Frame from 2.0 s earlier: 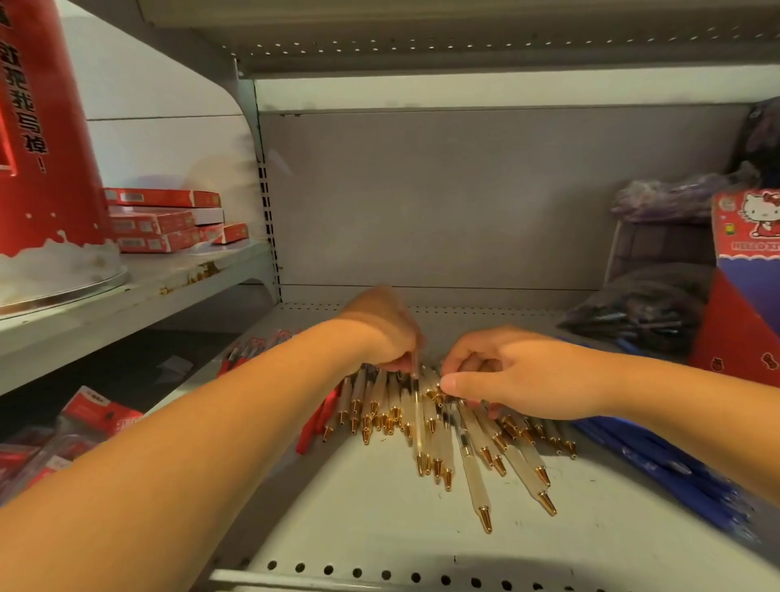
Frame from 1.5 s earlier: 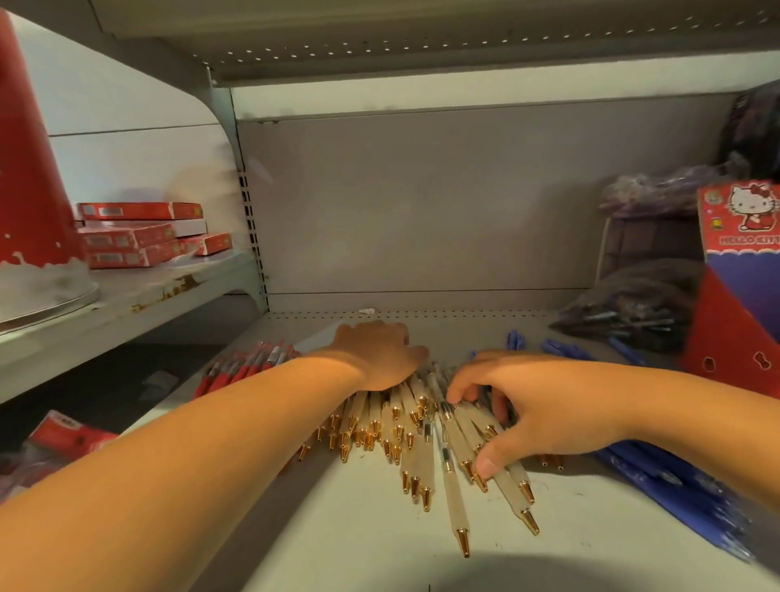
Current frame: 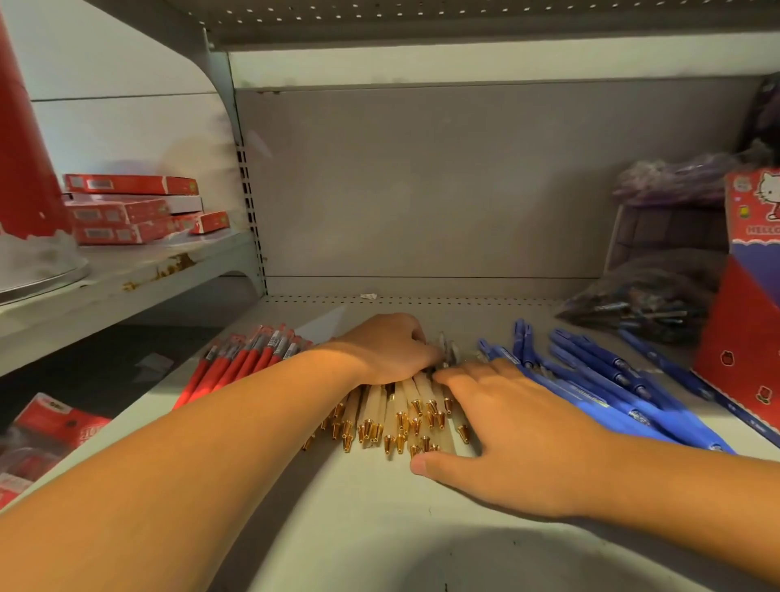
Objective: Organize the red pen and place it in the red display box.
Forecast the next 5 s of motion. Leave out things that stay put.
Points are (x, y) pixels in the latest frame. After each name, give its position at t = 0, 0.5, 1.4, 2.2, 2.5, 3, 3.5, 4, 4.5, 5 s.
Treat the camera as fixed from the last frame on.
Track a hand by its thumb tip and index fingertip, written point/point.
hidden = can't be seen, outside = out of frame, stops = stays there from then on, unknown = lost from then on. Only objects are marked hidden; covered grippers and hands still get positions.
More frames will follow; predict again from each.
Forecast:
bunch of cream pens with gold tips: (392, 405) (403, 400) (420, 409) (420, 413) (418, 411) (417, 415) (420, 413) (417, 409) (399, 406) (396, 408)
small handful of cream pens: hidden (540, 418) (544, 420) (543, 433) (519, 405) (501, 387) (510, 383) (524, 360) (446, 350) hidden
left hand: (447, 348)/(429, 347) (455, 330)/(436, 321) (491, 375)/(476, 362) (486, 392)/(458, 369) (485, 390)/(456, 363) (488, 390)/(461, 362) (487, 398)/(462, 364) (484, 375)/(464, 362) (392, 315)/(389, 317) (378, 347)/(361, 353)
right hand: (407, 462)/(420, 386) (487, 364)/(467, 342) (510, 379)/(512, 400) (503, 383)/(520, 396) (485, 377)/(487, 321) (468, 364)/(481, 361) (463, 363)/(477, 363) (488, 354)/(480, 359) (394, 330)/(392, 338) (389, 373)/(384, 367)

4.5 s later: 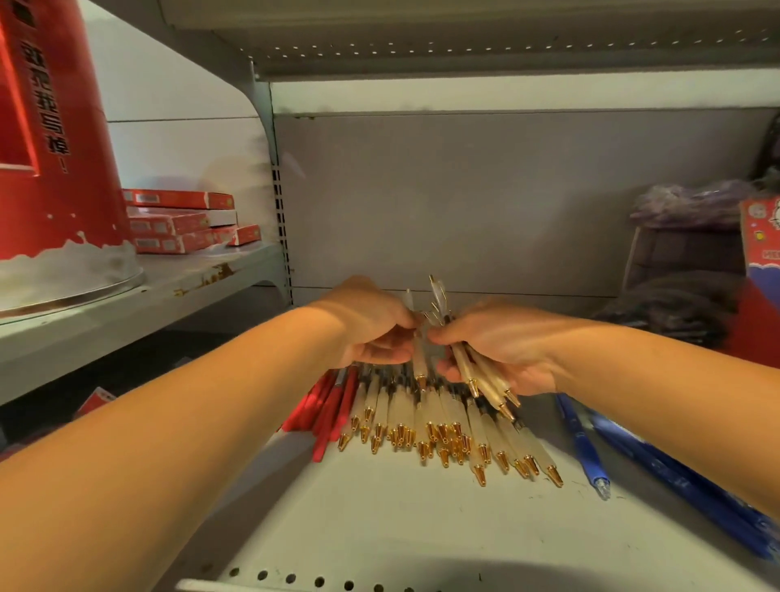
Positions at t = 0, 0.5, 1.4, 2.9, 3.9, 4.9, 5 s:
bunch of cream pens with gold tips: (427, 413) (421, 414) (433, 414) (456, 405) (436, 423) (440, 426) (440, 428)
single blue pen: (583, 446) (583, 446) (583, 446) (583, 446) (583, 446) (554, 434) (538, 427)
left hand: (422, 326)/(418, 328) (406, 355)/(390, 361) (455, 351)/(451, 341) (465, 452)/(484, 381) (485, 367)/(468, 368) (526, 421)/(503, 422) (523, 418)/(501, 417)
right hand: (424, 339)/(421, 348) (419, 380)/(415, 374) (485, 476)/(464, 390) (508, 440)/(469, 392) (531, 378)/(513, 378) (526, 418)/(529, 417) (506, 411)/(513, 416)

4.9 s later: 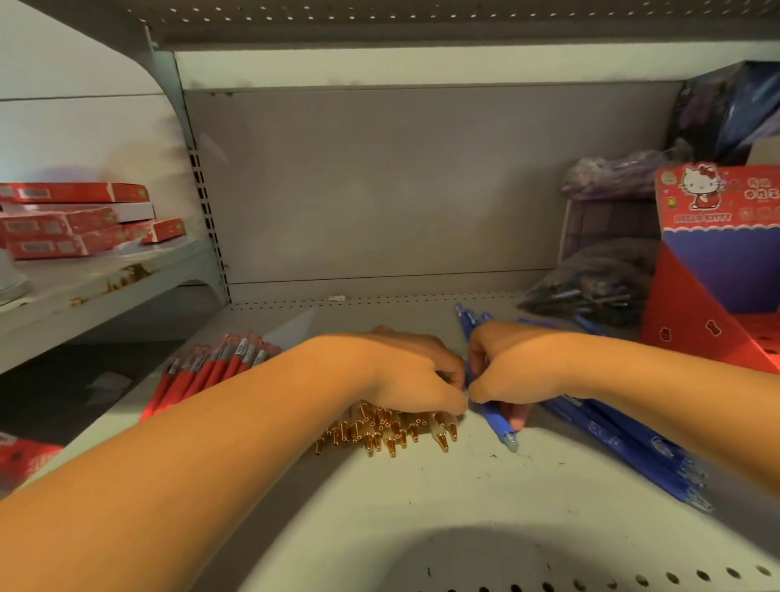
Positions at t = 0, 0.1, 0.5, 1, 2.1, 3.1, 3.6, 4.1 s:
bunch of cream pens with gold tips: (384, 420) (384, 420) (385, 420) (386, 417) (389, 422) (409, 394) stops
single blue pen: (494, 415) (477, 410) (490, 395) (490, 395) (490, 395) hidden hidden hidden
small handful of blue pens: (470, 320) (470, 320) (470, 320) (472, 328) (499, 377) (526, 368) (517, 369) (516, 372)
left hand: (471, 402)/(451, 404) (469, 399)/(449, 399) (490, 405)/(488, 383) (483, 405)/(453, 392) (476, 395)/(470, 365) (485, 349)/(450, 353) (492, 343)/(454, 356) (488, 345)/(462, 344)
right hand: (473, 398)/(476, 396) (454, 393)/(461, 397) (477, 305)/(500, 312) (452, 337)/(443, 316) (492, 377)/(504, 391) (499, 470)/(462, 388) (484, 442)/(465, 393) (483, 471)/(461, 389)

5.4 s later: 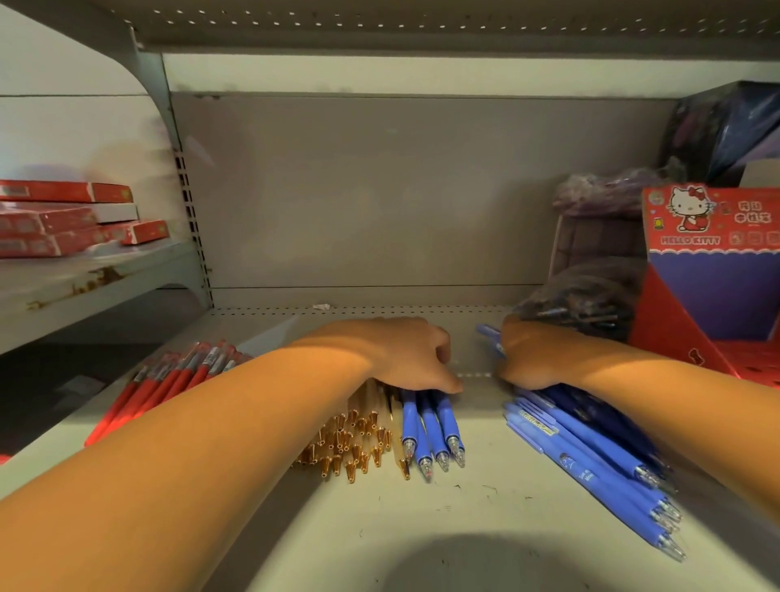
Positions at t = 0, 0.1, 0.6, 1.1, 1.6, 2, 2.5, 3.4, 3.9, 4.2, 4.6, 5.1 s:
small handful of blue pens: (430, 421) (431, 416) (435, 419) (441, 415) (452, 422) (448, 424) (433, 420) hidden hidden hidden hidden hidden
bunch of blue pens: (591, 446) (590, 441) (575, 435) (575, 450) (569, 461) (549, 441) (614, 487) (578, 462) (504, 436) (488, 436) (483, 439) (476, 434)
left hand: (460, 384)/(446, 365) (441, 374)/(445, 360) (434, 394)/(443, 384) (448, 354)/(444, 348) (494, 369)/(457, 366) (491, 369)/(456, 377) (482, 351)/(463, 356) (497, 397)/(477, 381) (509, 364)/(482, 349) (537, 361)/(493, 363) (519, 381)/(496, 374) (507, 368)/(487, 352)
right hand: (511, 367)/(495, 352) (510, 352)/(482, 323) (473, 358)/(490, 359) (448, 381)/(459, 365) (531, 539)/(477, 424) (506, 503)/(471, 405) (465, 472)/(484, 422) (513, 431)/(524, 388) (503, 400)/(497, 373) (532, 403)/(508, 390) (576, 345)/(587, 353) (536, 410)/(542, 411)

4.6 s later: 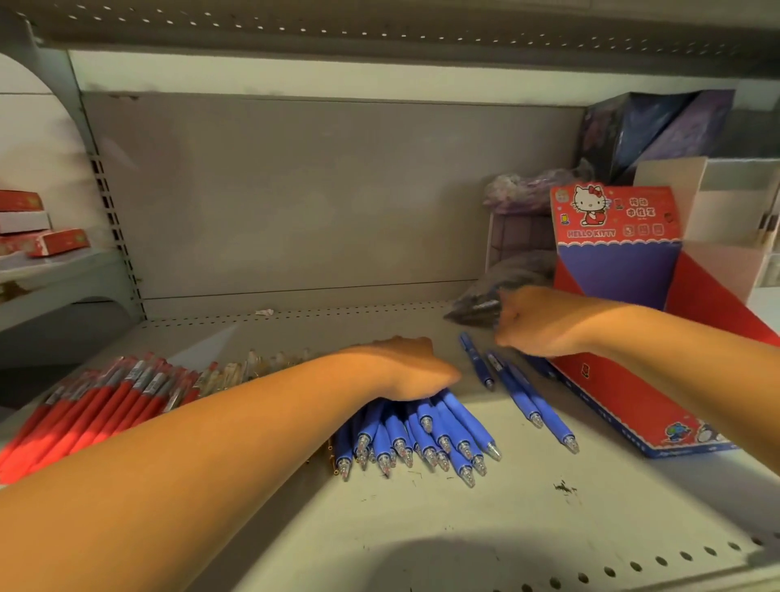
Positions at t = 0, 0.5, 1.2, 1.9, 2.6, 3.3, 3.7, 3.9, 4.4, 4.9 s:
bunch of blue pens: (412, 430) (408, 426) (421, 426) (417, 431) (418, 426) (441, 447) (417, 430) (417, 426) (405, 427) (410, 428)
left hand: (448, 371)/(431, 367) (439, 360)/(423, 347) (451, 363)/(442, 368) (456, 351)/(436, 370) (475, 376)/(446, 359) (483, 418)/(453, 392) (449, 379)/(437, 323) (423, 369)/(413, 327) (425, 360)/(410, 401) (419, 363)/(420, 378)
right hand: (497, 334)/(509, 341) (463, 398)/(471, 398) (464, 381)/(465, 373) (490, 403)/(489, 408) (486, 374)/(465, 357) (508, 351)/(496, 350) (469, 396)/(454, 387) (466, 401)/(449, 380) (437, 397)/(437, 384) (416, 371)/(419, 384)

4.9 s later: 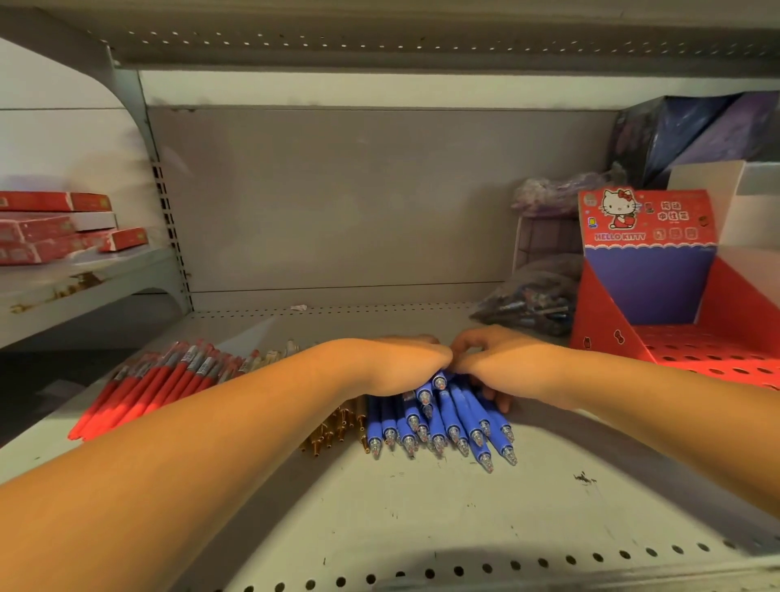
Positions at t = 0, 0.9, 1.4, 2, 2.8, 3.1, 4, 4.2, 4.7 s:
bunch of cream pens with gold tips: (339, 425) (339, 425) (339, 425) (339, 425) (318, 420) (321, 421) (278, 367) stops
bunch of blue pens: (436, 413) (442, 410) (478, 420) (440, 404) (427, 397) (440, 400) (450, 407) (452, 406) (435, 409)
left hand: (445, 356)/(446, 371) (458, 348)/(442, 336) (521, 455)/(512, 399) (442, 349)/(437, 342) (349, 363)/(340, 336) (346, 361)/(344, 337) (457, 401)/(434, 385) (456, 416)/(428, 380) (438, 365)/(423, 353)
right hand: (442, 363)/(445, 376) (458, 364)/(450, 373) (516, 392)/(480, 376) (444, 342)/(444, 372) (442, 364)/(430, 379) (474, 383)/(435, 368) (437, 361)/(435, 322) (433, 341)/(424, 320) (446, 359)/(431, 366)

